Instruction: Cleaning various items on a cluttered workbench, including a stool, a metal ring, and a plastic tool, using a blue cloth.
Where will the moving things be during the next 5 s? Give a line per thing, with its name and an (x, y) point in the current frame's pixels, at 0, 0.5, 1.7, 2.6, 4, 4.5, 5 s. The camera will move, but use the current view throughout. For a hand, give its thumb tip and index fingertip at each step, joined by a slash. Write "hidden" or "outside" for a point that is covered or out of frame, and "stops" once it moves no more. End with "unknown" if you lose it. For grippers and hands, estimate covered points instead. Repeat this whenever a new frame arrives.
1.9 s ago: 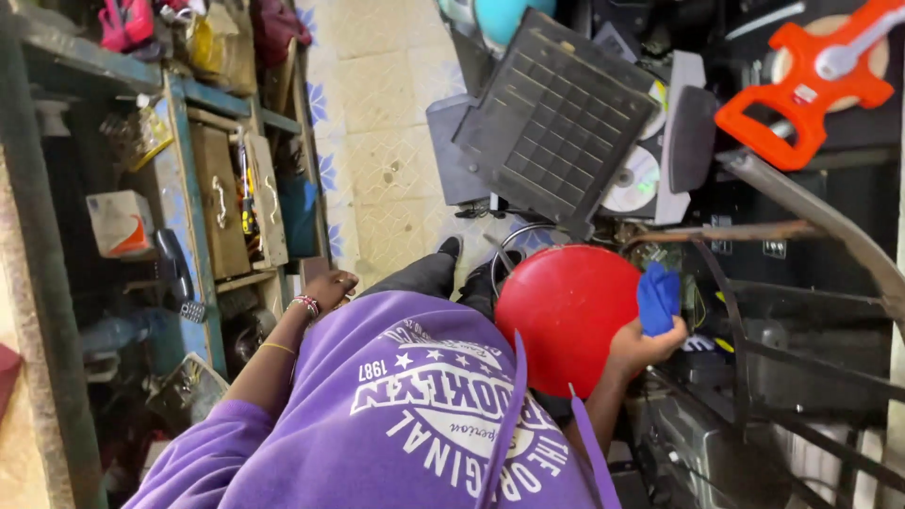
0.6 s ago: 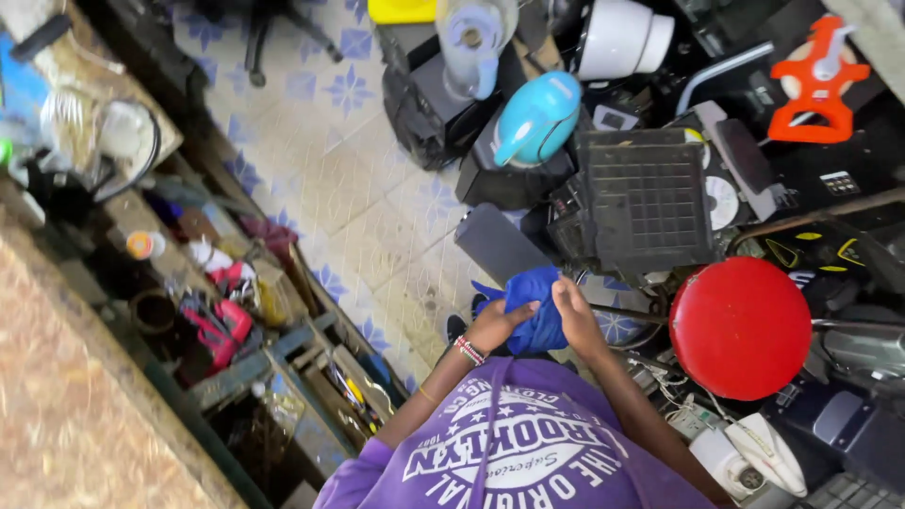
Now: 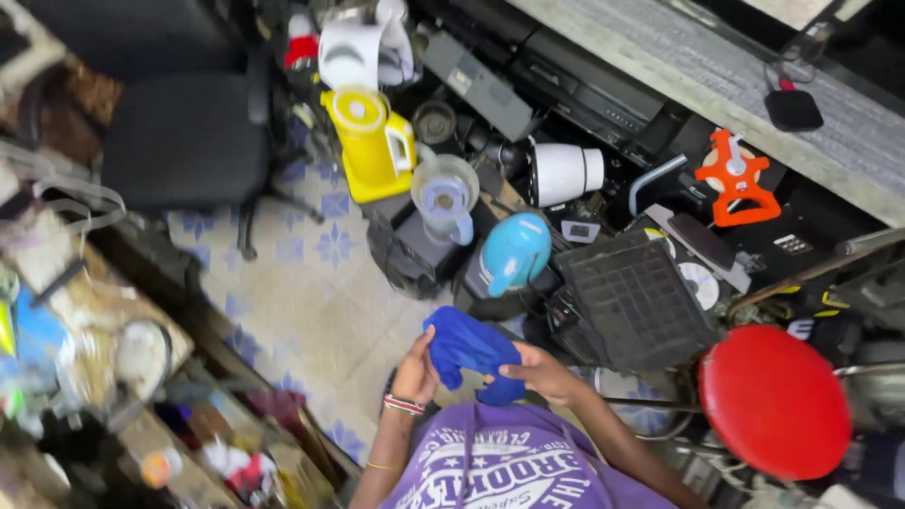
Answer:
blue cloth: (474, 349) (440, 319) (558, 422) (540, 392) (582, 410) (609, 493) (536, 408)
orange tape measure reel: (735, 177) (735, 177) (735, 177) (735, 177) (588, 361) (593, 393) (586, 395)
left hand: (439, 327)/(449, 327) (435, 326)/(417, 334) (582, 386)/(593, 392) (703, 220)/(691, 228) (598, 307)/(624, 321) (623, 368)/(661, 361) (612, 376)/(635, 365)
right hand: (496, 369)/(488, 346) (430, 344)/(425, 337) (554, 421)/(588, 410) (576, 414)/(575, 407) (550, 378)/(585, 378) (603, 459)/(615, 477) (512, 410)/(541, 406)

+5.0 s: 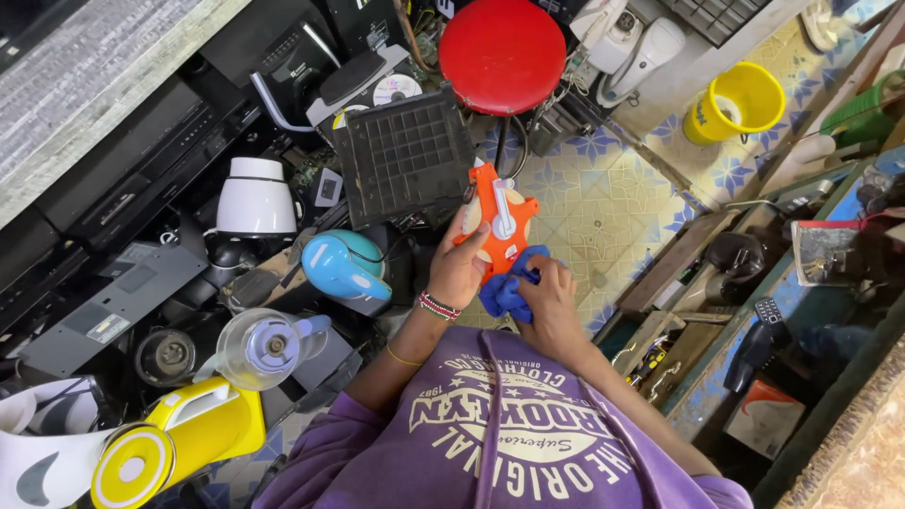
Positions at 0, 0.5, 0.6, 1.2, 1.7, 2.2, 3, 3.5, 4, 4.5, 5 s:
blue cloth: (512, 287) (559, 243) (539, 252) (550, 271) (578, 257) (537, 256) (614, 256) (576, 256) (556, 265) (546, 270) (527, 257)
orange tape measure reel: (499, 226) (499, 245) (506, 258) (514, 257) (518, 259) (516, 257) (523, 257) (538, 268) (521, 264) (514, 269) (501, 274)
left hand: (491, 223)/(481, 194) (501, 250)/(487, 210) (521, 264)/(506, 218) (522, 287)/(523, 263) (522, 289)/(527, 253) (519, 284)/(523, 263) (528, 290)/(529, 259) (528, 301)/(532, 255) (514, 300)/(515, 249) (513, 292)/(480, 304) (507, 286)/(477, 299)
right hand: (512, 310)/(511, 283) (560, 244)/(559, 232) (547, 227)/(544, 239) (539, 239)/(547, 238) (577, 237)/(582, 244) (537, 276)/(531, 250) (621, 244)/(626, 242) (578, 248)/(586, 236) (553, 244)/(566, 246) (553, 234)/(560, 259) (522, 263)/(547, 232)

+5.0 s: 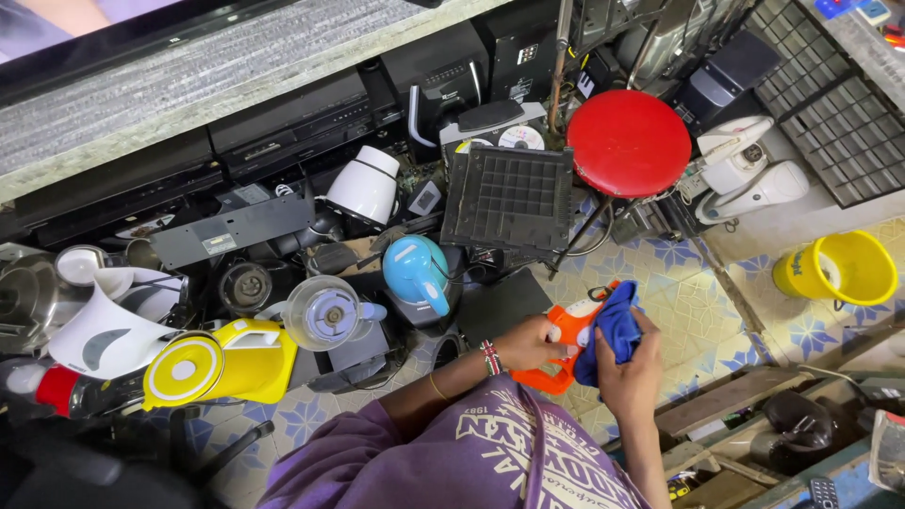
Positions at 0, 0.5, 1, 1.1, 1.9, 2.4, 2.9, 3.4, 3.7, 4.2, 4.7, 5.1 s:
blue cloth: (609, 331) (621, 347) (632, 348) (637, 346) (632, 340) (630, 338) (655, 359) (586, 318) (620, 354) (603, 379) (639, 361) (583, 350)
orange tape measure reel: (573, 336) (575, 340) (582, 341) (579, 349) (574, 348) (576, 347) (575, 329) (572, 328) (569, 294) (589, 327) (573, 319) (572, 324)
left hand: (577, 350)/(543, 351) (567, 351)/(564, 352) (572, 358)/(557, 361) (576, 364)/(561, 368) (564, 365)/(559, 368) (567, 363)/(560, 366) (567, 345)/(568, 343) (582, 333)/(583, 331) (568, 305)/(571, 301) (592, 348)/(586, 336) (578, 317)/(544, 324) (582, 318)/(559, 329)
right hand: (604, 334)/(636, 315) (621, 341)/(644, 340) (639, 338)/(654, 330) (642, 334)/(654, 331) (629, 330)/(648, 333) (628, 331)/(646, 332) (672, 331)/(682, 333) (597, 334)/(610, 315) (639, 340)/(629, 329) (606, 348)/(601, 344) (646, 344)/(653, 329) (580, 373)/(580, 356)

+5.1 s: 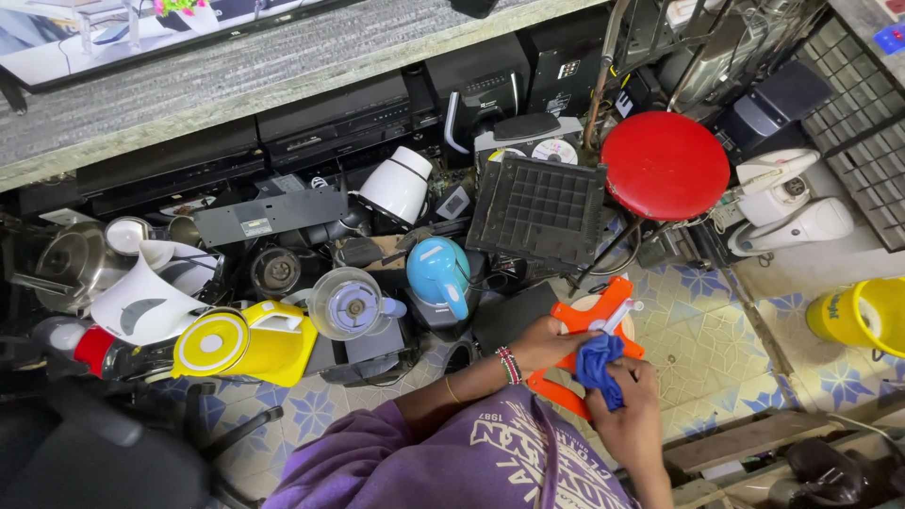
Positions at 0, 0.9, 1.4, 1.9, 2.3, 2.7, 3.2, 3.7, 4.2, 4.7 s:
blue cloth: (600, 368) (668, 368) (593, 388) (629, 341) (635, 379) (618, 333) (672, 372) (634, 327) (640, 357) (669, 346)
orange tape measure reel: (591, 339) (609, 368) (586, 339) (583, 361) (600, 357) (579, 364) (597, 358) (587, 376) (578, 380) (597, 377)
left hand: (602, 335)/(577, 343) (615, 349)/(572, 300) (607, 309)/(603, 336) (607, 315)/(614, 354) (620, 374)/(624, 364) (619, 347)/(615, 361) (608, 351)/(601, 376) (625, 381)/(620, 381) (620, 386)/(600, 400) (628, 388)/(603, 387)
right hand: (594, 391)/(596, 373) (630, 357)/(654, 348) (586, 382)/(592, 372) (593, 362)/(629, 343) (671, 350)/(659, 343) (606, 371)/(608, 339) (712, 353)/(711, 334) (643, 343)/(663, 318) (641, 359)/(659, 335) (685, 343)/(665, 319)

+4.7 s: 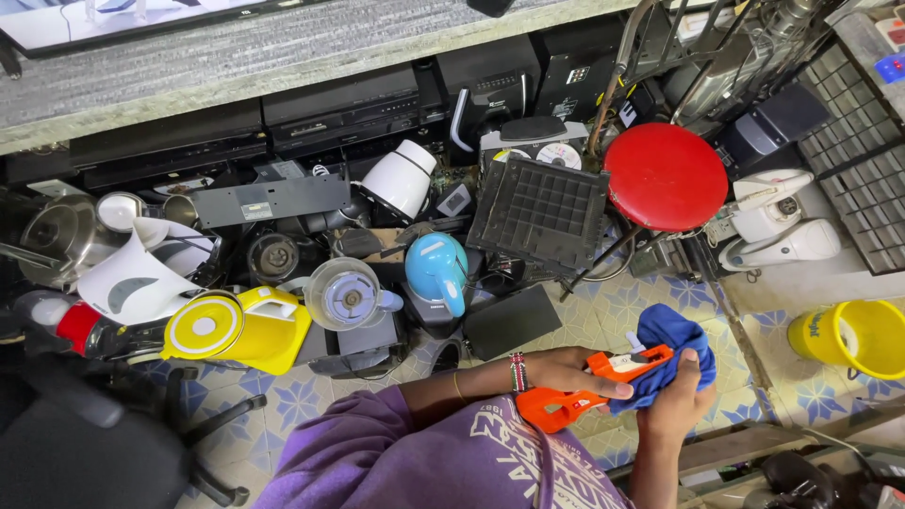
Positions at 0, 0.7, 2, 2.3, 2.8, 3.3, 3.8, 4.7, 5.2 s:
blue cloth: (670, 353) (658, 341) (689, 391) (654, 367) (676, 371) (655, 365) (624, 369) (588, 387) (601, 388)
orange tape measure reel: (598, 380) (584, 379) (580, 355) (588, 357) (582, 354) (583, 364) (578, 361) (582, 334) (581, 343)
left hand: (629, 393)/(603, 391) (626, 383)/(609, 382) (581, 341)/(595, 335) (591, 348)/(605, 347) (596, 383)/(613, 332) (593, 386)/(613, 335) (598, 369)/(603, 320) (594, 313)/(600, 319) (597, 319)/(605, 332)
right hand: (687, 352)/(667, 327) (652, 356)/(675, 337) (731, 372)/(718, 385) (648, 364)/(650, 372) (663, 370)/(688, 364) (645, 367)/(663, 351) (610, 374)/(626, 355) (577, 387)/(579, 367) (600, 380)/(600, 366)

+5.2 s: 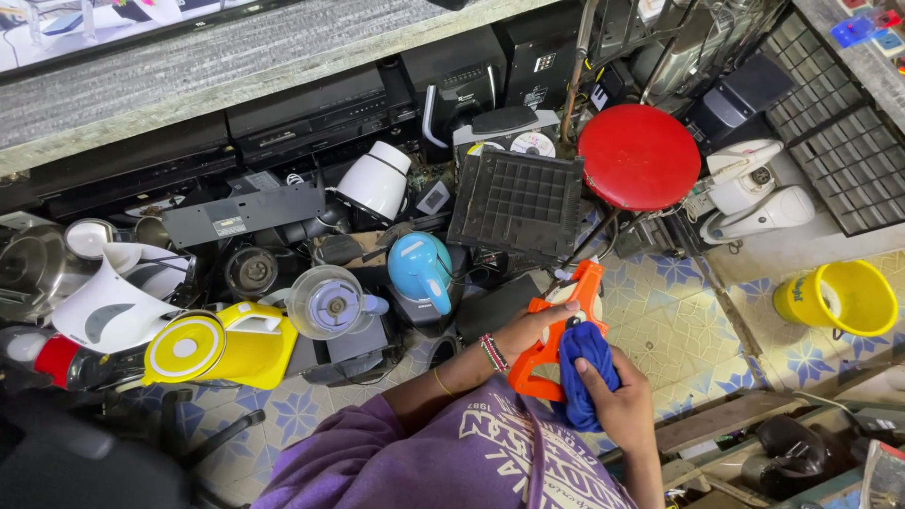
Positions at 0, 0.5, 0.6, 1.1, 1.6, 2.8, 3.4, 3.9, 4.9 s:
blue cloth: (584, 370) (588, 368) (609, 365) (578, 365) (595, 384) (599, 368) (589, 373) (607, 362) (565, 354)
orange tape measure reel: (561, 328) (559, 330) (562, 332) (557, 315) (558, 314) (559, 320) (556, 319) (556, 321) (539, 305)
left hand: (574, 302)/(584, 314) (574, 303)/(584, 317) (572, 302)/(587, 315) (558, 287)/(574, 294) (561, 286)/(576, 299) (566, 294)/(582, 305) (564, 295)/(578, 305) (565, 297)/(581, 310) (537, 271)/(556, 277)
right hand: (582, 363)/(582, 348) (589, 358)/(589, 347) (617, 357)/(615, 350) (576, 366)/(579, 352) (596, 364)/(591, 363) (605, 357)/(600, 349) (595, 360)/(589, 353) (611, 364)/(622, 338) (554, 364)/(562, 341)

